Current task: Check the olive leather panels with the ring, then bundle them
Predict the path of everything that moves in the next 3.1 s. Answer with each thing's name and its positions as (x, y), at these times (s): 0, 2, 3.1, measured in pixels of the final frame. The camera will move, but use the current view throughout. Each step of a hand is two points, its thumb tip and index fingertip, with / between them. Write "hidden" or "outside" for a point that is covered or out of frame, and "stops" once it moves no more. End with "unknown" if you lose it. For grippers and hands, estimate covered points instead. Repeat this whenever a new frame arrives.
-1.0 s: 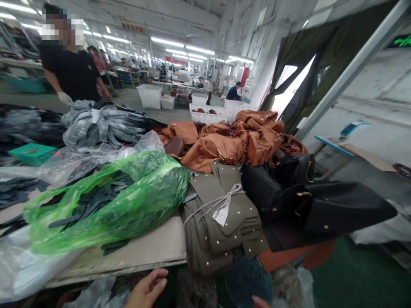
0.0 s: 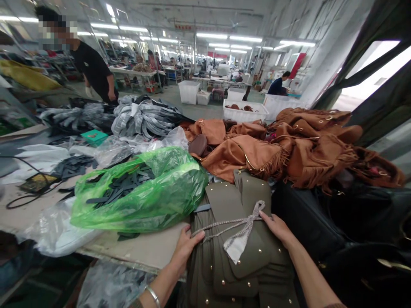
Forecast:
tied bundle of olive leather panels: (236, 240) (236, 231) (227, 238)
left hand: (202, 230)/(191, 224) (195, 236)/(190, 234) (196, 228)/(196, 222)
right hand: (260, 211)/(262, 217) (261, 216)/(258, 222) (260, 224)/(254, 222)

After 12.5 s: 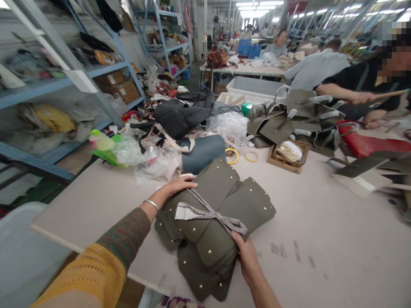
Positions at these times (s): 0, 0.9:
left hand: (198, 185)/(198, 181) (206, 241)/(199, 251)
right hand: (236, 231)/(236, 224) (222, 235)/(217, 224)

